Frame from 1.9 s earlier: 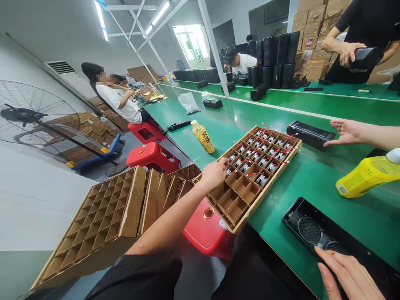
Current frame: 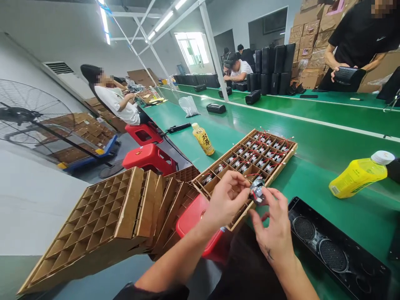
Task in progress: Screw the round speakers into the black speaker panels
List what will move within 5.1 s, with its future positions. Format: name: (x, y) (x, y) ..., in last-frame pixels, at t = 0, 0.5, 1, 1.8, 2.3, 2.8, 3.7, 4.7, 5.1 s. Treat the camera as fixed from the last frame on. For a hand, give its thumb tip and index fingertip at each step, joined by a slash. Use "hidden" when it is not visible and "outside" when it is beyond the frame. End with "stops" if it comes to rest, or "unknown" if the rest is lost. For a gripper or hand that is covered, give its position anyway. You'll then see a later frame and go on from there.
round silver speaker with red wire: (258, 192) (349, 249) (368, 263) (336, 252) (331, 253) (330, 252) hidden (330, 251) (329, 249)
round silver speaker with red wire: (259, 180) (259, 180) (259, 181) (261, 176) (273, 184) (287, 193) (304, 199) (310, 227) (309, 229)
left hand: (247, 187)/(243, 182) (254, 180)/(255, 183) (253, 179)/(254, 180) (250, 169)/(247, 167) unknown
right hand: (256, 209)/(263, 188) (345, 266)/(359, 248) (362, 280)/(378, 265) (340, 259)/(341, 244) (332, 260)/(338, 244) (332, 263)/(336, 246) (301, 229)/(310, 234) (334, 260)/(335, 255) (334, 259)/(334, 253)

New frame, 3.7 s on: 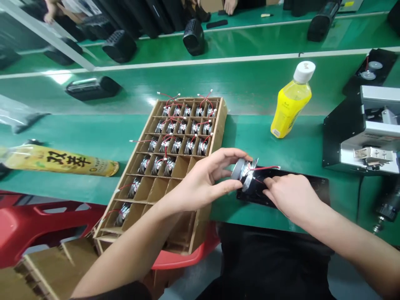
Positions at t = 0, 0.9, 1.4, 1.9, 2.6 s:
round silver speaker with red wire: (244, 172) (265, 186) stops
left hand: (243, 185)/(248, 159) (263, 197)/(267, 186) (262, 193)/(265, 189) (263, 189)/(264, 190) (262, 189)/(264, 190)
right hand: (263, 184)/(272, 183) (294, 196)/(293, 192) stops

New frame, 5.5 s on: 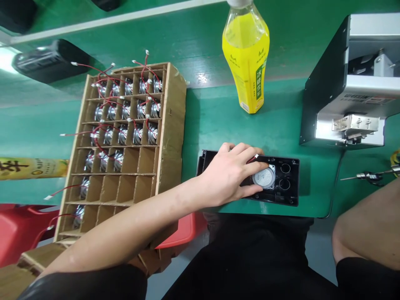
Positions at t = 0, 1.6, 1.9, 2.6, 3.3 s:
left hand: (262, 186)/(264, 168) (254, 193)/(274, 171) stops

